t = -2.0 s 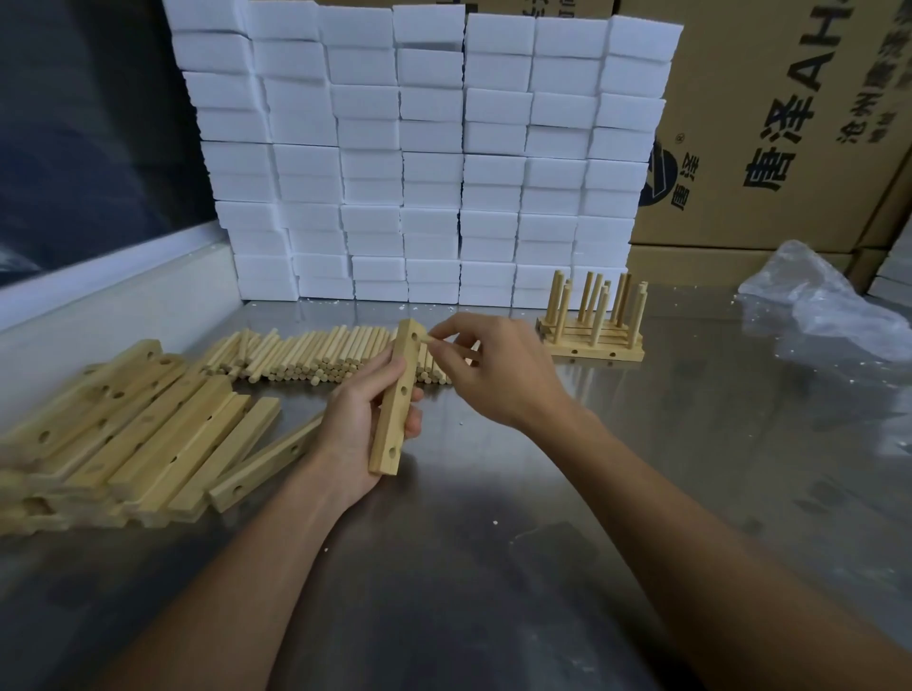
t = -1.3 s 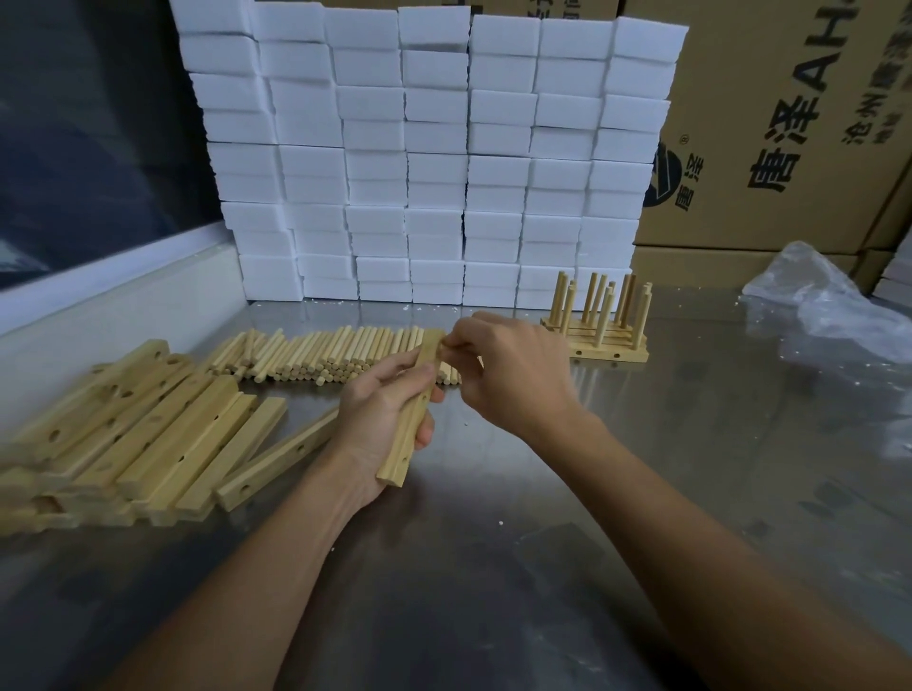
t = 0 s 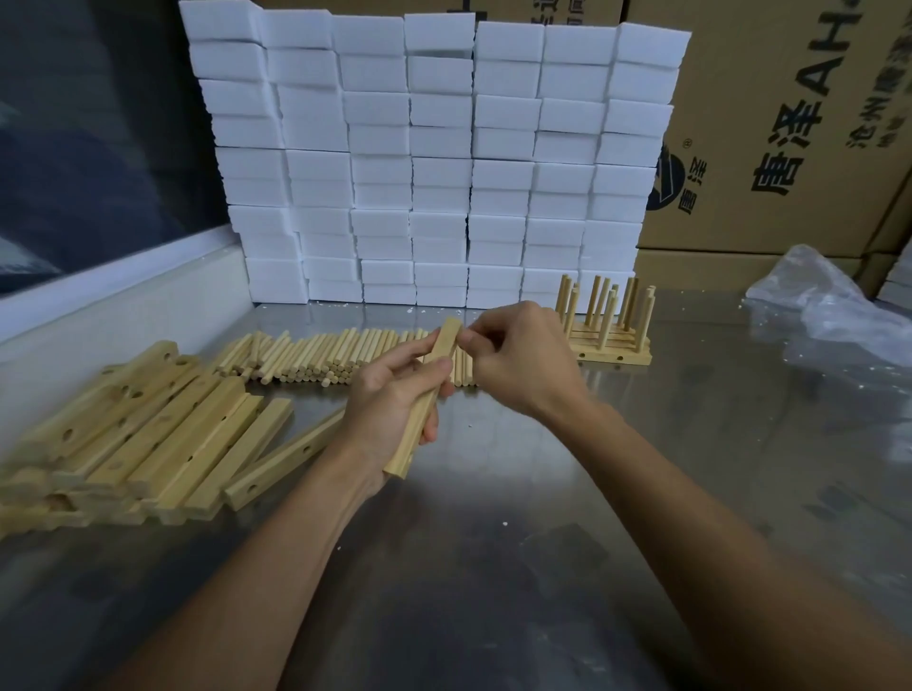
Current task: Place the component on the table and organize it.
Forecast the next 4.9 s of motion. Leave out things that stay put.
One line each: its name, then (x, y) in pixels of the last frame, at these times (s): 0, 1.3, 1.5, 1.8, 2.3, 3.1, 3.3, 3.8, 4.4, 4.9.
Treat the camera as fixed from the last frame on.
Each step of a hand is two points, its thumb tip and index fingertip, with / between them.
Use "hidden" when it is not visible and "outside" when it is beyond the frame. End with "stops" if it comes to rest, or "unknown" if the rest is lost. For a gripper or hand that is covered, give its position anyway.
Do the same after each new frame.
wooden bar with three holes: (423, 399) (393, 406) (393, 406) (392, 406) (388, 405) (387, 404) (386, 404) (387, 405) (379, 405) (380, 404)
thin wooden dowel: (465, 333) (436, 336) (437, 337) (437, 337) (431, 331) (426, 330) (427, 331) (427, 331) (419, 335) (416, 332)
thin wooden dowel: hidden (506, 372) (509, 372) (511, 374) (535, 344) (495, 340) (497, 335) (472, 346) (446, 379) (440, 390)
left hand: (447, 361)/(447, 336) (394, 367)/(408, 368) (395, 367)/(408, 365) (395, 367)/(408, 365) (390, 366)/(403, 364) (387, 364)/(401, 366) (387, 364)/(400, 364) (388, 364)/(401, 363) (379, 363)/(394, 365) (374, 365)/(396, 367)
right hand: (465, 332)/(467, 354) (500, 387)/(524, 398) (510, 384)/(521, 396) (515, 378)/(523, 393) (537, 288)/(540, 298) (511, 339)/(486, 304) (473, 326)/(473, 327) (486, 326)/(479, 342) (456, 363)/(463, 368) (449, 391)/(460, 397)

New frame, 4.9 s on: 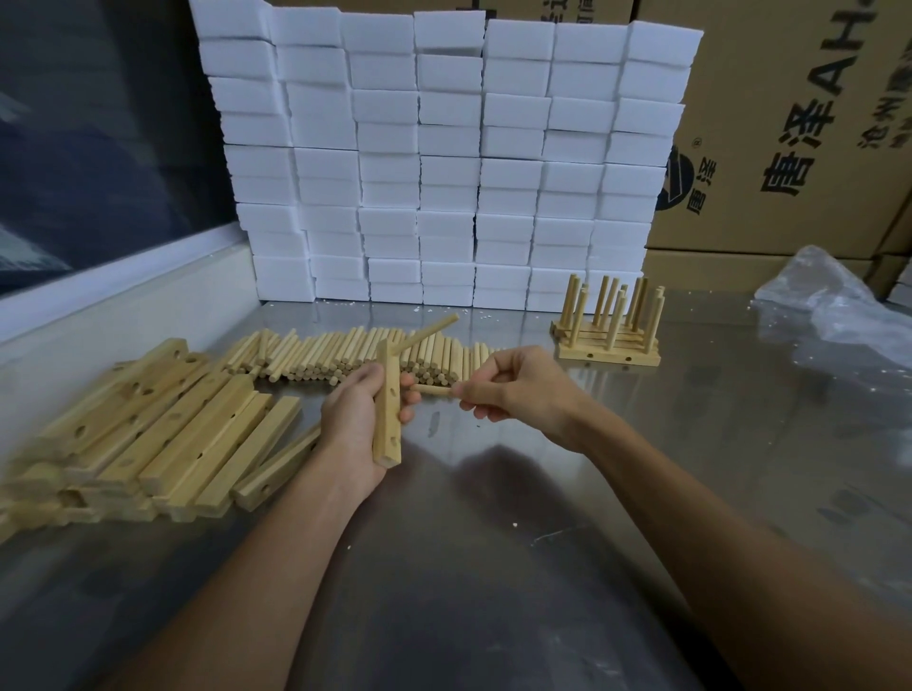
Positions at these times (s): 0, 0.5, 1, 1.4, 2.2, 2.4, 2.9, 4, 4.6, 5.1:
wooden bar with three holes: (388, 403) (393, 400) (406, 405) (416, 398) (425, 377) (414, 398) (372, 395) stops
thin wooden dowel: (425, 332) (438, 328) (460, 345) (468, 335) (480, 336) (472, 341) (402, 325) (406, 330) stops
thin wooden dowel: (449, 390) (431, 395) (432, 395) hidden hidden hidden (413, 363) stops
thin wooden dowel: hidden hidden hidden hidden hidden hidden hidden (532, 392) (516, 388) (508, 349)
left hand: (382, 364)/(404, 366) (391, 358)/(410, 357) (407, 364)/(420, 358) (410, 355)/(425, 351) (421, 349)/(432, 343) (416, 363)/(422, 346) (363, 366)/(365, 352) stops
right hand: (457, 391)/(468, 398) (421, 395)/(423, 395) (424, 389)/(423, 389) (433, 383)/(431, 398) (437, 376)/(440, 414) (432, 381)/(446, 412) (511, 355)/(505, 367) (532, 396)/(537, 395) (501, 375)/(513, 379) (507, 342)/(497, 324)

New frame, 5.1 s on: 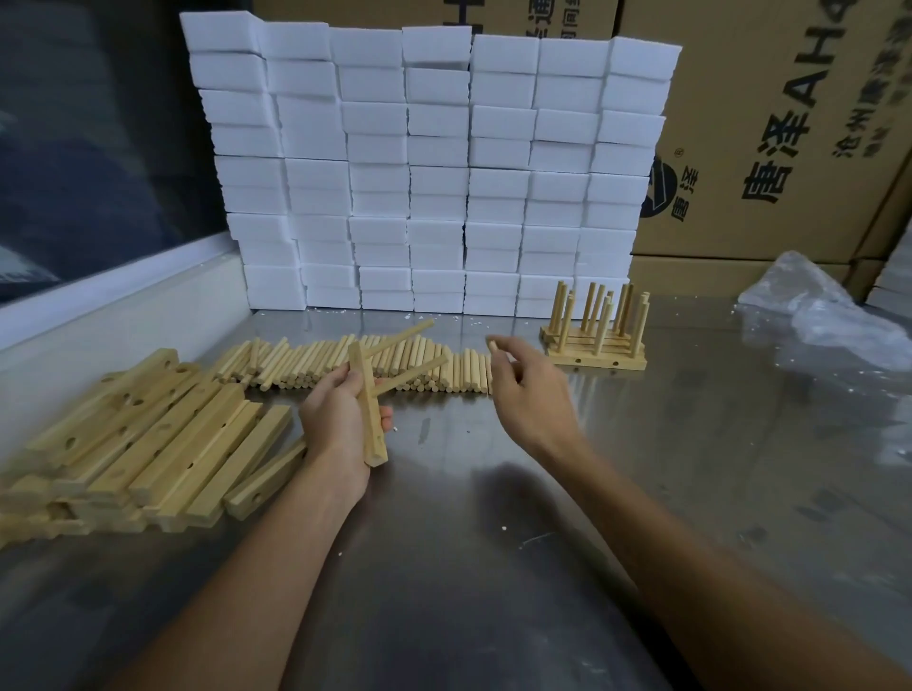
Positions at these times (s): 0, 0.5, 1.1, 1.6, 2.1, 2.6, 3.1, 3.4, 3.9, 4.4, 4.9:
wooden bar with three holes: (366, 403) (367, 404) (364, 402) (369, 401) (374, 400) (383, 391) (379, 394) (390, 392) (390, 391) (380, 384) (411, 373)
thin wooden dowel: (399, 338) (396, 337) (393, 334) (398, 331) (413, 333) (415, 313) (419, 321) (436, 331) (440, 334) (421, 321) (378, 309)
thin wooden dowel: (409, 375) (408, 374) (408, 370) (411, 366) (420, 370) (417, 352) (423, 360) (439, 375) (440, 379) (428, 367) (429, 325)
thin wooden dowel: (497, 355) (490, 369) (480, 358) (452, 409) (420, 430) (423, 417) (416, 426) (419, 424) (423, 422) (428, 419) (481, 342)
left hand: (356, 374)/(358, 361) (355, 372)/(357, 361) (354, 373)/(355, 361) (359, 370)/(368, 365) (368, 366)/(379, 360) (380, 360)/(407, 357) (378, 361)/(398, 360) (387, 360)/(396, 350) (384, 364)/(400, 355) (372, 352)/(370, 332) (397, 367)/(385, 353)
right hand: (496, 348)/(486, 331) (467, 366)/(476, 370) (473, 363)/(463, 337) (417, 399)/(416, 400) (399, 430)/(394, 417) (403, 426)/(391, 414) (402, 430)/(388, 434) (407, 429)/(409, 438) (416, 435)/(411, 443) (399, 425)/(438, 423) (456, 357)/(472, 368)

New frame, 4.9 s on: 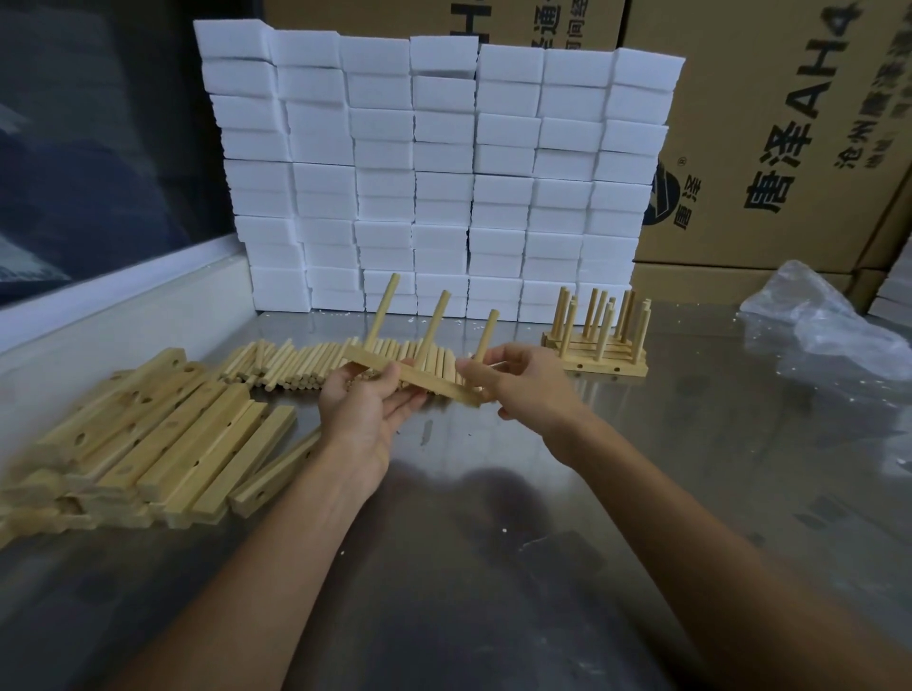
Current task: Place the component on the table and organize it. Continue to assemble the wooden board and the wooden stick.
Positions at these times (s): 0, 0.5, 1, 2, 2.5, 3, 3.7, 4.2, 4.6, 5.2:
wooden bar with three holes: (413, 376) (441, 390) (550, 377) (603, 374) stops
wooden bar with three holes: (286, 467) (286, 467) (286, 467) (286, 467) (286, 467) (284, 465) (381, 379) (382, 377) (388, 380) (393, 406)
thin wooden dowel: (382, 312) (414, 329) (523, 318) (569, 336) stops
thin wooden dowel: (432, 329) (461, 344) (564, 336) (612, 341) stops
thin wooden dowel: (483, 346) (502, 357) (605, 344) (653, 346) stops
thin wooden dowel: hidden hidden hidden hidden hidden (493, 379) (492, 377) (501, 396) (512, 373) (494, 366)
left hand: (399, 370)/(388, 356) (431, 392)/(408, 369) (424, 389)/(410, 381) (420, 394)/(416, 391) (393, 389)/(401, 388) (355, 416)/(353, 390) (393, 371)/(385, 345) (397, 369)/(393, 344) (404, 364)/(400, 353) (402, 344)/(400, 377)
right hand: (458, 360)/(473, 372) (451, 393)/(454, 387) (546, 378)/(549, 376) (607, 385)/(609, 382) (571, 386)/(574, 399) (540, 398)/(541, 404) (473, 377)/(483, 402) (505, 400)/(513, 403) (512, 401)/(505, 347) (481, 356)/(477, 357)

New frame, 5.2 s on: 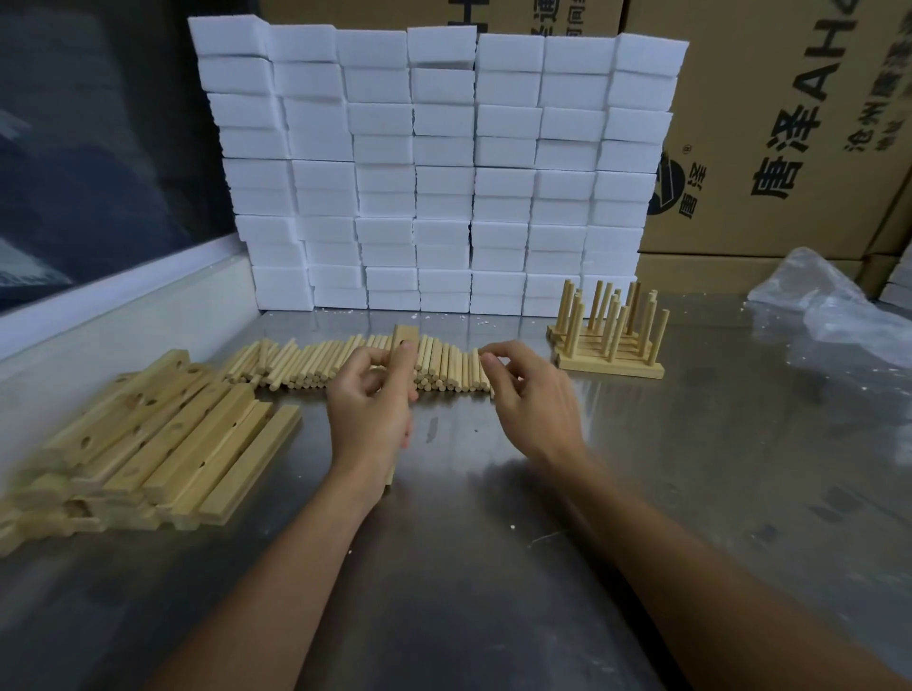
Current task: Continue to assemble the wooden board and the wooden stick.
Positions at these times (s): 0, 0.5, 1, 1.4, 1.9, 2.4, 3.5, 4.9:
wooden bar with three holes: (398, 403) (393, 408) (405, 403) (409, 407) (414, 409) (420, 409) (435, 386) (391, 412)
thin wooden dowel: (499, 360) (480, 366) (462, 358) (460, 360) (469, 352) (467, 359) hidden (433, 349)
left hand: (406, 341)/(404, 374) (392, 343)/(410, 365) (410, 350)/(411, 338) (423, 352)/(425, 333) (429, 359)/(422, 330) (434, 362)/(431, 332) (448, 363)/(451, 327) (389, 375)/(388, 352)
right hand: (486, 351)/(482, 352) (484, 343)/(485, 350) (472, 373)/(459, 348) (443, 352)/(443, 365) (457, 340)/(458, 351) (446, 351)/(447, 350) (469, 345)/(472, 366) (466, 401)/(477, 399)

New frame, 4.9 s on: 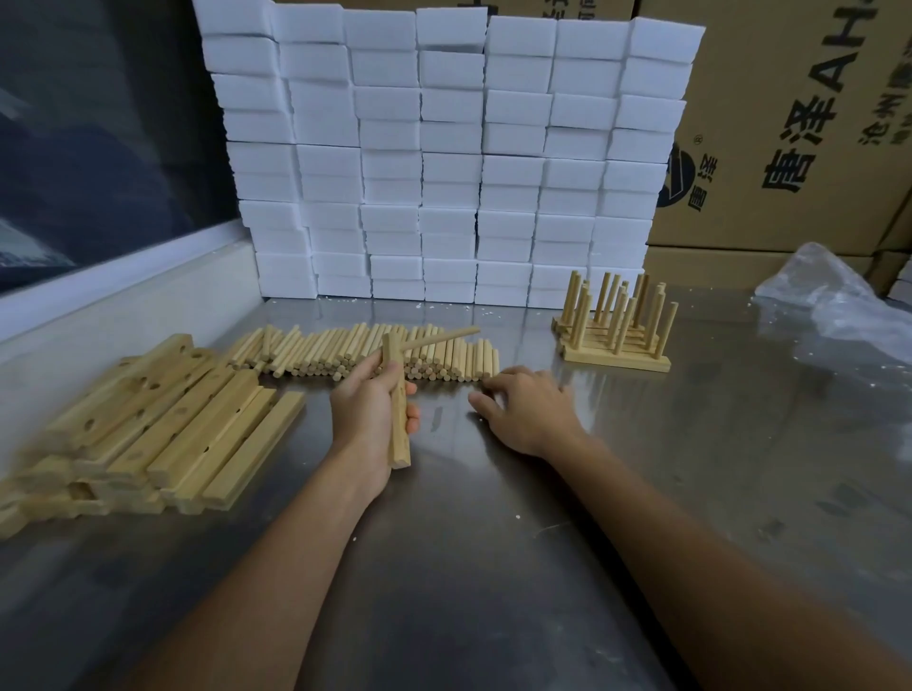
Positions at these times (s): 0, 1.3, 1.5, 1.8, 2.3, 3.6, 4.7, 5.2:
wooden bar with three holes: (396, 400) (393, 400) (393, 400) (393, 399) (390, 398) (390, 391) (416, 391) (424, 386)
thin wooden dowel: (439, 338) (436, 335) (436, 335) (434, 333) (431, 331) (415, 313) (475, 331) (487, 332)
thin wooden dowel: (496, 365) (488, 385) (485, 381) (500, 356) (502, 345) (459, 348) (440, 379) hidden
left hand: (395, 364)/(394, 340) (392, 363)/(388, 337) (392, 364)/(388, 336) (390, 363)/(386, 337) (388, 362)/(384, 338) (384, 354)/(398, 354) (421, 349)/(425, 333) (432, 345)/(441, 330)
right hand: (472, 391)/(482, 389) (481, 346)/(488, 338) (482, 357)/(480, 339) (498, 330)/(484, 319) (503, 322)/(487, 322) (444, 333)/(445, 360) (442, 388)/(435, 389) (450, 393)/(448, 384)

